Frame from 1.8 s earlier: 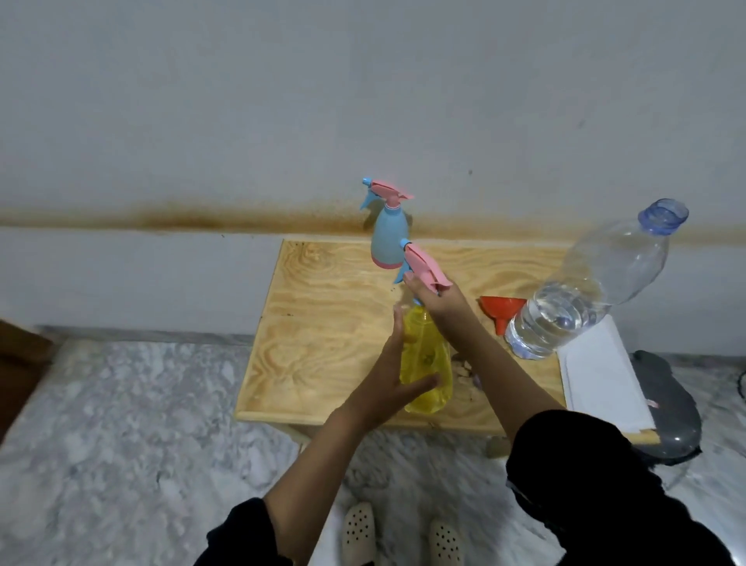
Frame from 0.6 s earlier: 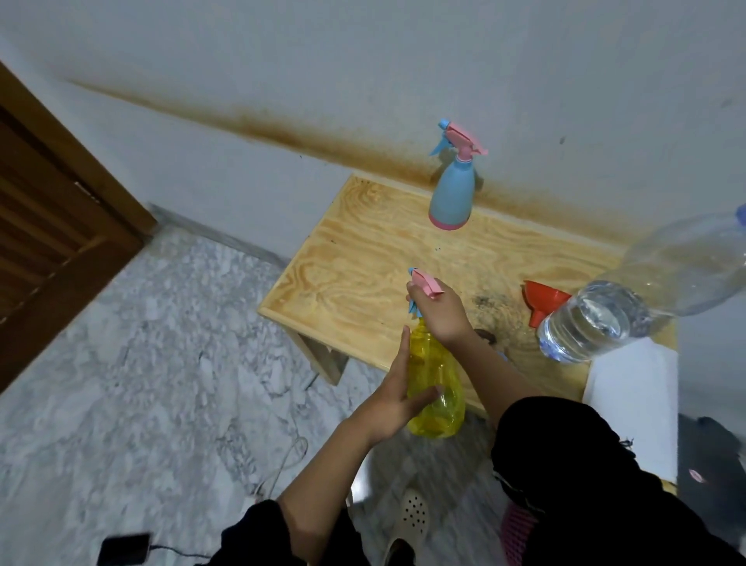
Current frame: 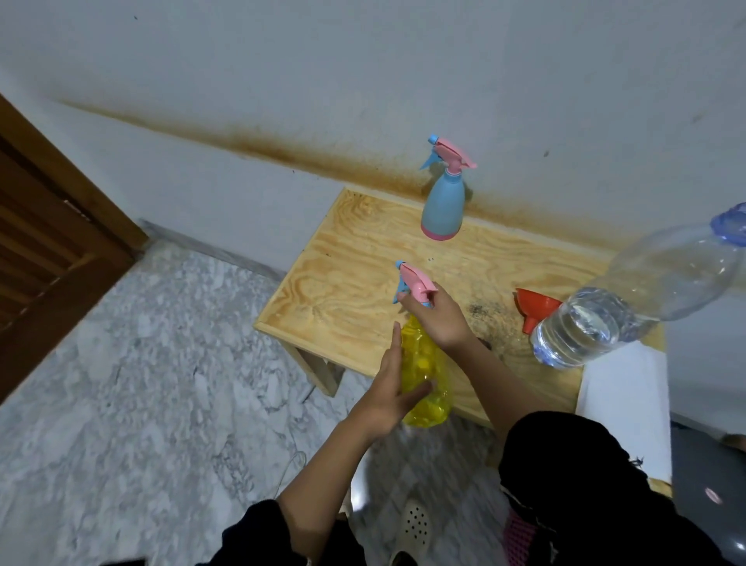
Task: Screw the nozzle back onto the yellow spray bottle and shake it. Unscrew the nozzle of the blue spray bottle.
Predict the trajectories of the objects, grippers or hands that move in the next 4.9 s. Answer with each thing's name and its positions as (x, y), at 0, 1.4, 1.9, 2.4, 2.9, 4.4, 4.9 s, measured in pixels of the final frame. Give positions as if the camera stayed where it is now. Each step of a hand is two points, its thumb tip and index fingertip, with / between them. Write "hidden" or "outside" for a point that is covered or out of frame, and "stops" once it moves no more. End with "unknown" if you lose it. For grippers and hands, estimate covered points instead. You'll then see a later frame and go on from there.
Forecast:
yellow spray bottle: (423, 368) (473, 239) (517, 217) stops
blue spray bottle: (443, 207) (443, 207) (443, 207) (443, 207) (443, 207) (438, 227) (431, 258)
pink and blue spray nozzle: (449, 154) (449, 154) (449, 154) (449, 154) (449, 154) (447, 176) (444, 193)
left hand: (439, 377)/(396, 319) (475, 264)/(472, 219) (510, 237)/(511, 221) (512, 231)/(516, 203) (506, 230)/(507, 214) (452, 235)/(435, 212) (447, 269)/(435, 228)
right hand: (400, 292)/(407, 285) (469, 222)/(489, 207) (512, 208)/(531, 192) (519, 202)/(542, 194) (520, 208)/(545, 199) (436, 197)/(451, 198) (433, 221)/(443, 220)

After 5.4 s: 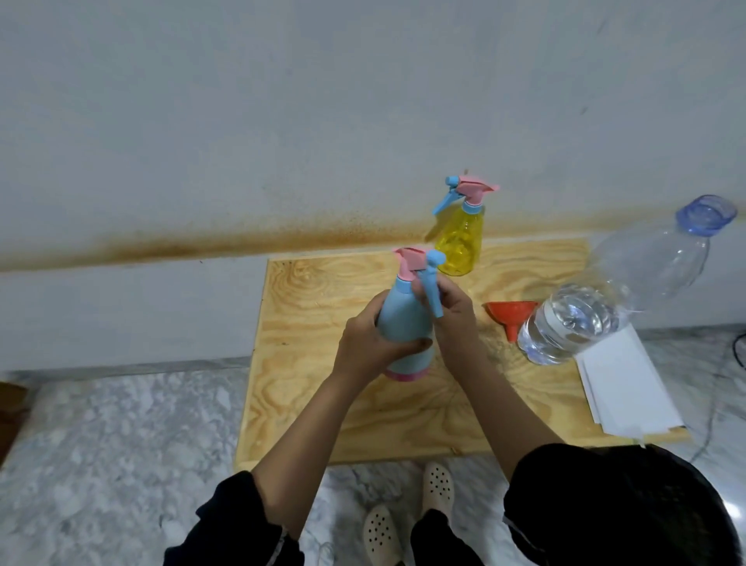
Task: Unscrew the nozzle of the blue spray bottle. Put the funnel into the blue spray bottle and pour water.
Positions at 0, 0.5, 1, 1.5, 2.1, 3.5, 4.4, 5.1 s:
blue spray bottle: (406, 326) (406, 323) (406, 321) (408, 327) (405, 334) (384, 345) stops
pink and blue spray nozzle: (417, 263) (427, 255) (425, 247) (419, 255) (436, 218) (427, 297) stops
red funnel: (511, 315) (511, 315) (511, 315) (511, 315) (511, 315) (511, 315) (504, 307) (458, 290)
left hand: (431, 340)/(400, 294) (433, 338)/(402, 291) (437, 332)/(402, 286) (435, 345)/(398, 289) (426, 348)/(391, 288) (403, 363)/(376, 315) (402, 363)/(372, 315) (404, 361)/(370, 316)
right hand: (416, 287)/(411, 280) (424, 286)/(419, 273) (411, 282)/(423, 266) (399, 288)/(425, 274) (433, 252)/(434, 248) (433, 309)/(434, 312) (493, 296)/(497, 283) (461, 305)/(462, 295)

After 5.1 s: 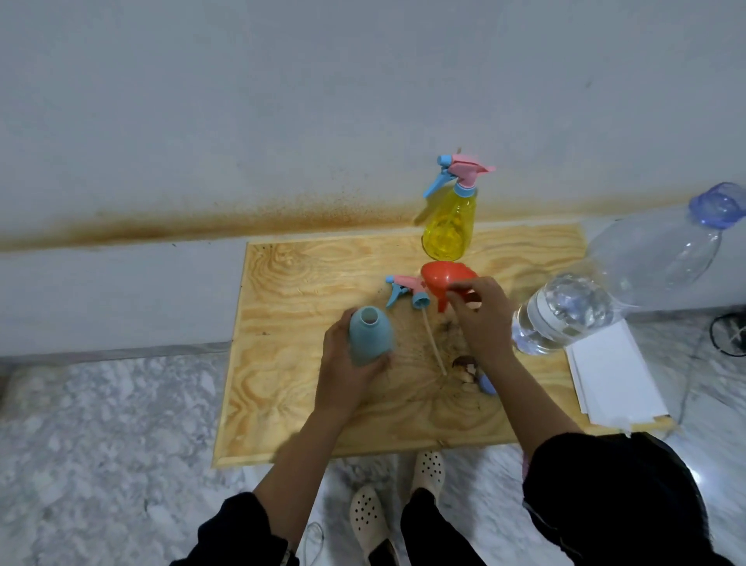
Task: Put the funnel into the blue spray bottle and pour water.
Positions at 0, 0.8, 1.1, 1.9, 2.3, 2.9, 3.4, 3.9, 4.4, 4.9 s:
red funnel: (448, 279) (370, 289) (367, 301) stops
large clear plastic water bottle: (618, 277) (618, 277) (618, 277) (618, 277) (618, 277) (625, 276) (601, 255) (536, 305) stops
left hand: (390, 353)/(355, 307) (391, 352)/(370, 314) (388, 349)/(359, 315) (421, 379)/(405, 384) (710, 264)/(648, 203) (703, 277)/(675, 172) (689, 233)/(609, 109) (534, 288)/(441, 255) (523, 289)/(424, 284) (498, 291)/(420, 290)
right hand: (451, 295)/(452, 285) (386, 313)/(382, 304) (384, 331)/(378, 321) (473, 355)/(464, 335) (585, 354)/(622, 324) (592, 303)/(614, 266) (560, 305)/(607, 220) (552, 347)/(542, 262) (572, 339)/(539, 257) (570, 342)/(527, 256)

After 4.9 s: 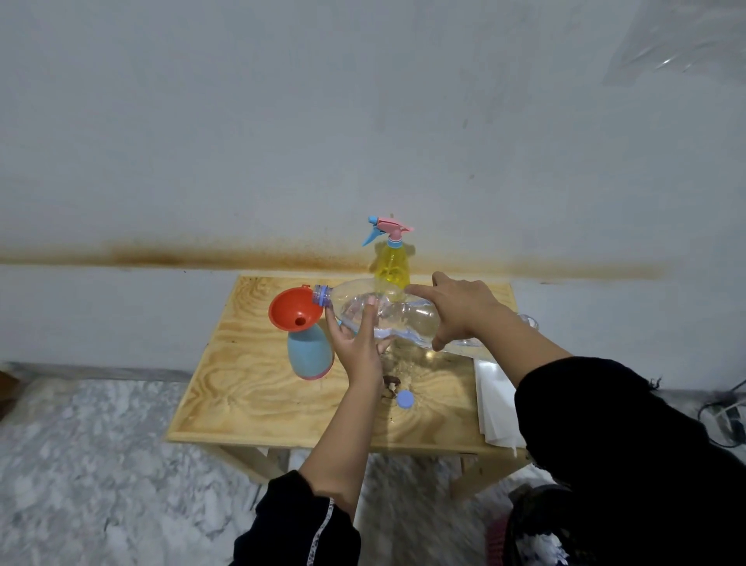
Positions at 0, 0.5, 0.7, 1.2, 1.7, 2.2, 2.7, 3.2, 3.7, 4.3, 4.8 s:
large clear plastic water bottle: (414, 317) (414, 318) (414, 320) (419, 314) (420, 312) (422, 313) (416, 317) (466, 288) stops
left hand: (372, 299)/(328, 299) (367, 301)/(329, 300) (366, 302)/(329, 301) (366, 300)/(331, 303) (366, 299)/(337, 305) (368, 298)/(336, 303) (399, 284)/(353, 264) (494, 275)/(460, 220) (504, 283)/(473, 222) (498, 284)/(467, 219) (401, 352)/(387, 315)
right hand: (432, 346)/(407, 282) (427, 347)/(404, 286) (427, 348)/(402, 287) (432, 340)/(403, 281) (434, 336)/(403, 278) (435, 340)/(406, 279) (426, 348)/(422, 281) (445, 322)/(478, 275) (444, 322)/(481, 285) (467, 328)/(484, 293) (460, 367)/(464, 345)

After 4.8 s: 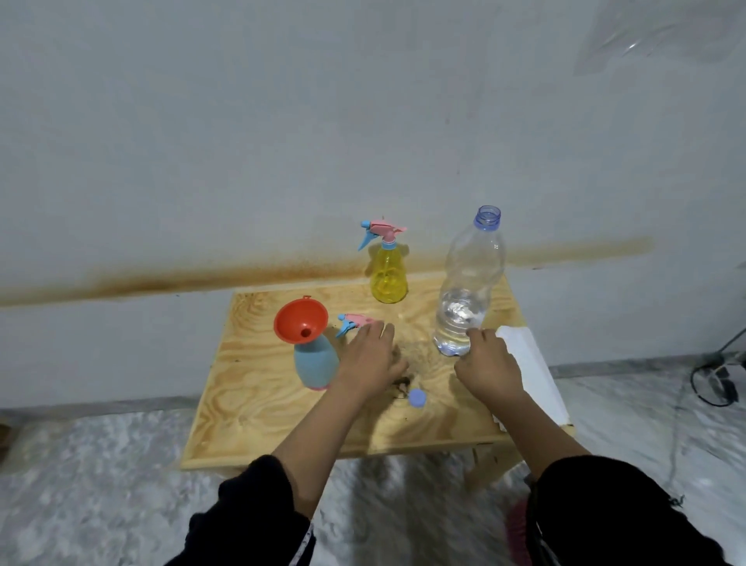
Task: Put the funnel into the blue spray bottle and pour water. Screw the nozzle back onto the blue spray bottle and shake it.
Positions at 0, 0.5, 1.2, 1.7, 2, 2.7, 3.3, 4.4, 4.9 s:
pink and blue spray nozzle: (356, 321) (356, 321) (356, 321) (356, 321) (356, 321) (356, 321) (345, 320) (298, 301) (303, 327)
red funnel: (301, 321) (301, 321) (283, 315) (342, 296) (382, 318) (369, 327) stops
left hand: (410, 351)/(391, 316) (302, 386)/(285, 363) (317, 359)/(301, 341) (318, 356)/(302, 340) (323, 356)/(299, 336) (325, 358)/(294, 337) (321, 356)/(293, 336) (325, 359)/(305, 345) (326, 368)/(304, 345)
right hand: (468, 360)/(470, 337) (310, 331)/(344, 303) (270, 337)/(306, 290) (334, 313)/(370, 280) (372, 336)/(405, 316) (358, 314)/(366, 304) (346, 322)/(360, 319) (295, 319)/(303, 304) (292, 340)/(308, 324)

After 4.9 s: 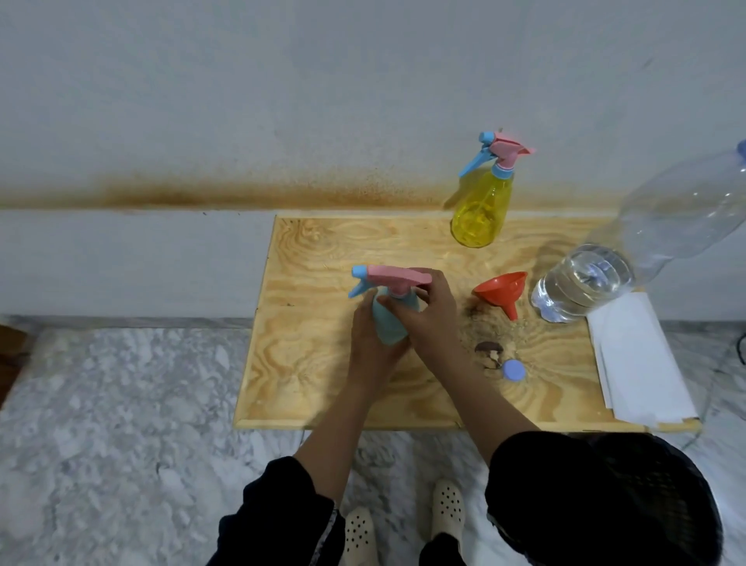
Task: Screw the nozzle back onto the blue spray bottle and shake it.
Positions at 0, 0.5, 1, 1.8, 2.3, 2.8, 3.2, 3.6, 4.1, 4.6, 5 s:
blue spray bottle: (393, 315) (395, 318) (409, 306) (420, 309) (424, 336) (431, 339) (431, 346) (426, 372) (404, 408) (395, 418) (395, 418)
pink and blue spray nozzle: (393, 279) (410, 277) (422, 245) (401, 234) (427, 244) (455, 241) (445, 256) (421, 280) (366, 330) (346, 346) (345, 345)
left hand: (418, 331)/(381, 296) (418, 334)/(385, 297) (437, 325)/(404, 283) (438, 339)/(419, 286) (438, 362)/(430, 298) (457, 363)/(413, 291) (460, 382)/(402, 310) (450, 388)/(394, 333) (430, 410)/(369, 375) (418, 416)/(355, 386) (419, 417)/(354, 387)
right hand: (383, 296)/(402, 276) (399, 303)/(408, 291) (412, 283)/(416, 262) (423, 271)/(429, 229) (417, 288)/(417, 247) (431, 276)/(436, 273) (421, 280)/(430, 291) (390, 298)/(409, 283) (354, 349)/(353, 338) (342, 363)/(352, 363) (341, 362)/(355, 362)

